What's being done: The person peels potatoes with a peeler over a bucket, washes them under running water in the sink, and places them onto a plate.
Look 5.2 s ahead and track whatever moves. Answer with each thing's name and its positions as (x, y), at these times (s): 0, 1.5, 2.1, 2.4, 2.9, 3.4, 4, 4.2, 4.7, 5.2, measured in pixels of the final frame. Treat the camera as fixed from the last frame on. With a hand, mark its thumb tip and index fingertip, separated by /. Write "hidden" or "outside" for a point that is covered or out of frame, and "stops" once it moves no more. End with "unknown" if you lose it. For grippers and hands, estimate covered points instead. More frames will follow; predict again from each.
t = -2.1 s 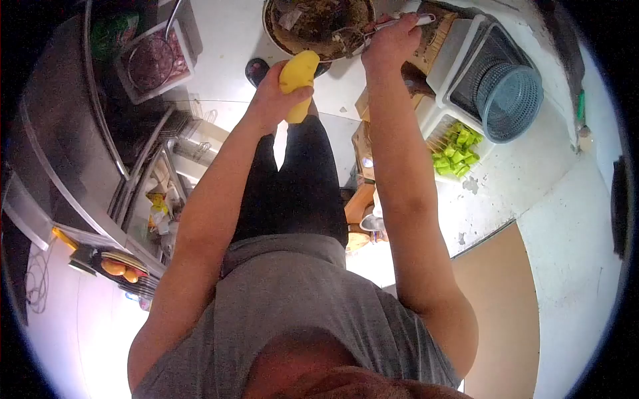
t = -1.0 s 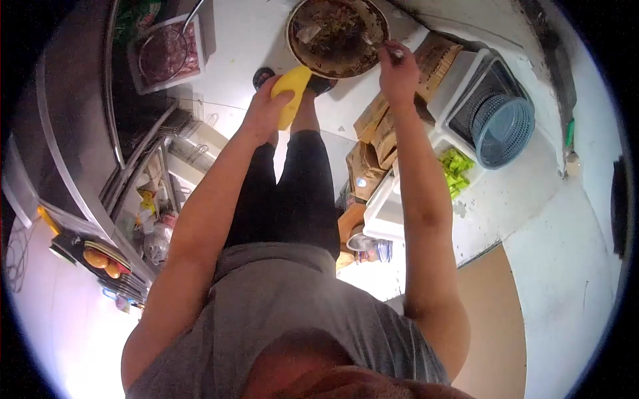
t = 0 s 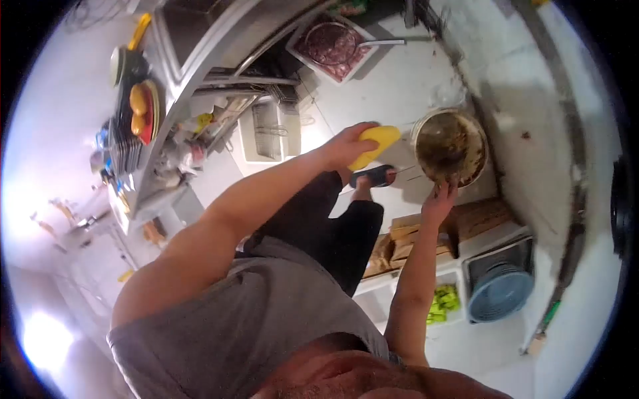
long peeled potato: (373, 146) (133, 111) (123, 96) (116, 104) stops
knobbly oval potato: (137, 124) (137, 124) (137, 124) (137, 124) (139, 119) (111, 118) (278, 34) (408, 116) (444, 162) (444, 153)
metal peeler: (443, 183) (413, 109) (419, 145) (421, 171) (411, 133) (423, 108) (509, 229) (522, 245) (482, 186) (477, 169)
left hand: (374, 147)/(378, 132) (124, 121)/(116, 114) (112, 108)/(110, 101) (114, 101)/(109, 103) (145, 117)/(135, 121) (105, 123)/(112, 112) (265, 6)/(303, 13) (411, 84)/(430, 103) (451, 147)/(455, 157) (450, 135)/(457, 148)
right hand: (437, 190)/(444, 182) (397, 90)/(417, 94) (402, 123)/(422, 128) (406, 143)/(426, 146) (397, 111)/(417, 118) (406, 84)/(430, 94) (530, 266)/(526, 233) (543, 260)/(544, 244) (498, 188)/(491, 182) (488, 165)/(479, 161)

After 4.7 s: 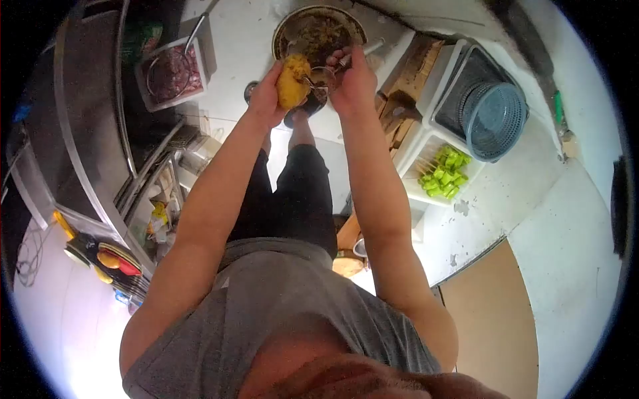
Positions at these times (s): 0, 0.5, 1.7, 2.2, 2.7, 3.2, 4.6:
metal peeler: (341, 65) (325, 54) (342, 47) (342, 48) stops
left hand: (281, 67)/(300, 66) (274, 57)/(295, 57) (286, 67)/(303, 72) (281, 65)/(297, 70) (285, 73)/(301, 76) (284, 70)/(299, 71) (281, 80)/(299, 79)
right hand: (361, 49)/(347, 52) (329, 40)/(321, 46) (338, 39)/(337, 47) (339, 41)/(339, 49) (341, 37)/(335, 44) (340, 33)/(333, 43) (338, 39)/(329, 47)

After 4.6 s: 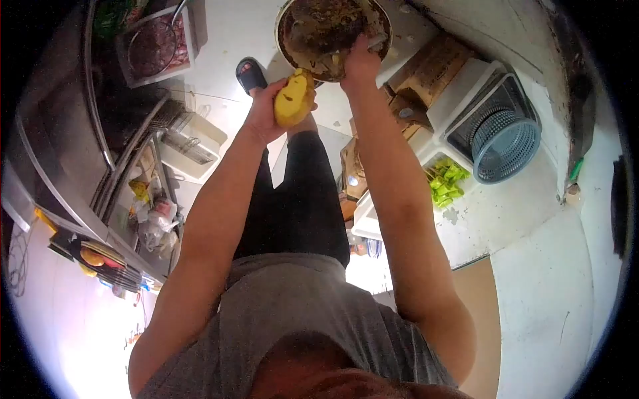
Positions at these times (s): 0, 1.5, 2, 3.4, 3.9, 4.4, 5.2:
knobbly oval potato: (294, 99) (296, 105) (295, 105) (293, 112) (305, 119) (297, 105) (290, 108)
metal peeler: (360, 50) (351, 75) (347, 76) (353, 72) (341, 73) (332, 88) (345, 78)
left hand: (285, 81)/(307, 81) (286, 86)/(305, 88) (284, 85)/(307, 88) (281, 93)/(307, 95) (304, 111)/(314, 98) (284, 80)/(311, 84) (277, 85)/(303, 91)
right hand: (363, 36)/(349, 43) (353, 56)/(342, 67) (355, 54)/(341, 62) (358, 47)/(348, 56) (344, 55)/(336, 67) (341, 68)/(336, 81) (361, 57)/(348, 64)

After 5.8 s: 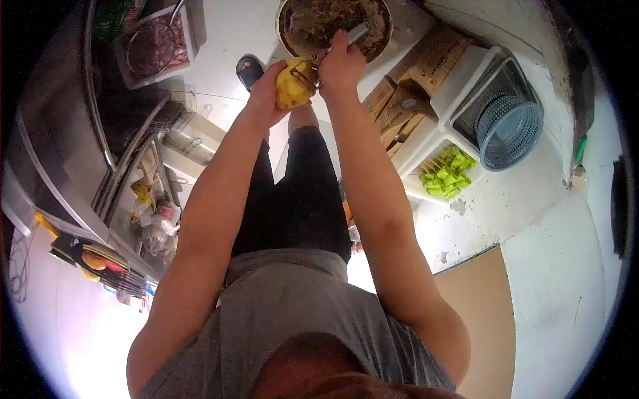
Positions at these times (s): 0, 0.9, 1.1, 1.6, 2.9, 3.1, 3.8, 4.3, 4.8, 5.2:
knobbly oval potato: (296, 84) (297, 86) (293, 95) (292, 91) (293, 96) (289, 95) (294, 96) (288, 101) (283, 99) (290, 90)
metal peeler: (332, 51) (333, 58) (358, 50) (357, 58) (359, 47) (346, 62) (346, 55) (355, 46) (350, 50) (324, 72)
left hand: (281, 62)/(304, 64) (283, 66)/(306, 69) (284, 73)/(305, 78) (280, 69)/(304, 73) (283, 75)/(309, 79) (278, 75)/(304, 78) (282, 74)/(309, 80) (276, 76)/(305, 84) (270, 75)/(302, 82) (275, 67)/(304, 70)
right hand: (336, 32)/(330, 42) (346, 39)/(336, 48) (368, 31)/(351, 37) (366, 38)/(354, 42) (363, 31)/(350, 41) (354, 37)/(340, 48) (347, 40)/(347, 49) (355, 35)/(351, 48) (354, 36)/(345, 44) (330, 55)/(322, 68)

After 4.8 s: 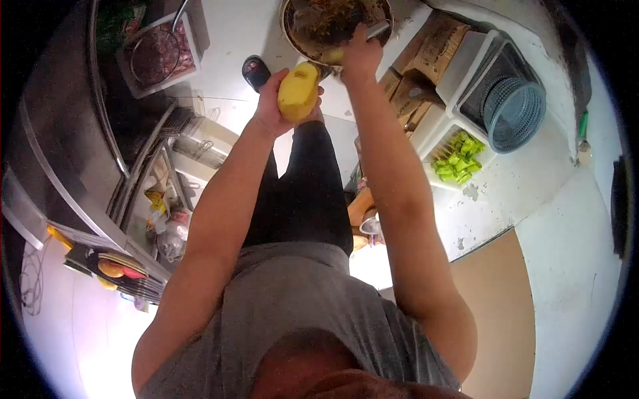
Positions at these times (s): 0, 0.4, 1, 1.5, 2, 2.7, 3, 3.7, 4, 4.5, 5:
knobbly oval potato: (299, 92) (304, 84) (301, 91) (299, 88) (301, 93) (318, 88) (312, 89) (318, 84) (315, 83) (308, 95) (302, 98)
metal peeler: (357, 43) (336, 64) (370, 43) (371, 37) (380, 45) (360, 38) (358, 44) (379, 43) (376, 53) (386, 53) (380, 45)
left hand: (284, 70)/(316, 75) (288, 62)/(316, 63) (289, 67)/(320, 73) (288, 67)/(312, 70) (293, 69)/(321, 76) (322, 80)/(321, 68) (322, 88)/(316, 70) (322, 94)/(316, 64) (323, 97)/(315, 65) (303, 79)/(314, 67) (291, 75)/(317, 77)
right hand: (360, 29)/(352, 37) (341, 47)/(334, 60) (377, 26)/(360, 33) (374, 22)/(366, 30) (391, 32)/(373, 35) (369, 23)/(359, 32) (366, 20)/(352, 31) (371, 26)/(362, 36) (376, 30)/(364, 41) (399, 35)/(381, 38) (392, 28)/(378, 37)

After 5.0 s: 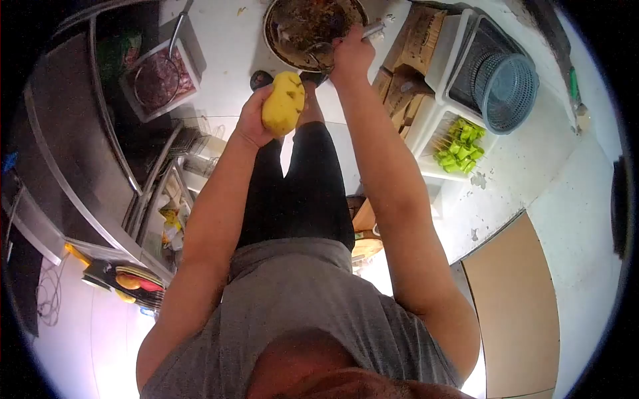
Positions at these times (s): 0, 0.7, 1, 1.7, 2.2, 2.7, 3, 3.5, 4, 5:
knobbly oval potato: (284, 103) (284, 107) (282, 98) (288, 96) (287, 97) (290, 99) (287, 95) (288, 95) (292, 90) (294, 93)
metal peeler: (347, 42) (337, 53) (343, 64) (327, 59) (350, 48) (352, 45) (344, 62) (343, 55) (327, 46) (322, 55)
left hand: (270, 83)/(295, 82) (270, 86)/(297, 88) (265, 83)/(292, 82) (271, 78)/(294, 77) (273, 80)/(298, 81) (276, 81)/(299, 81) (273, 77)/(298, 77) (273, 76)/(300, 76) (278, 74)/(309, 78) (284, 74)/(300, 75)
right hand: (355, 25)/(345, 35) (338, 36)/(333, 44) (352, 41)/(340, 54) (326, 43)/(328, 55) (360, 29)/(348, 39) (355, 28)/(349, 38) (357, 41)/(343, 49) (354, 34)/(340, 45) (338, 28)/(326, 40) (325, 32)/(322, 44)

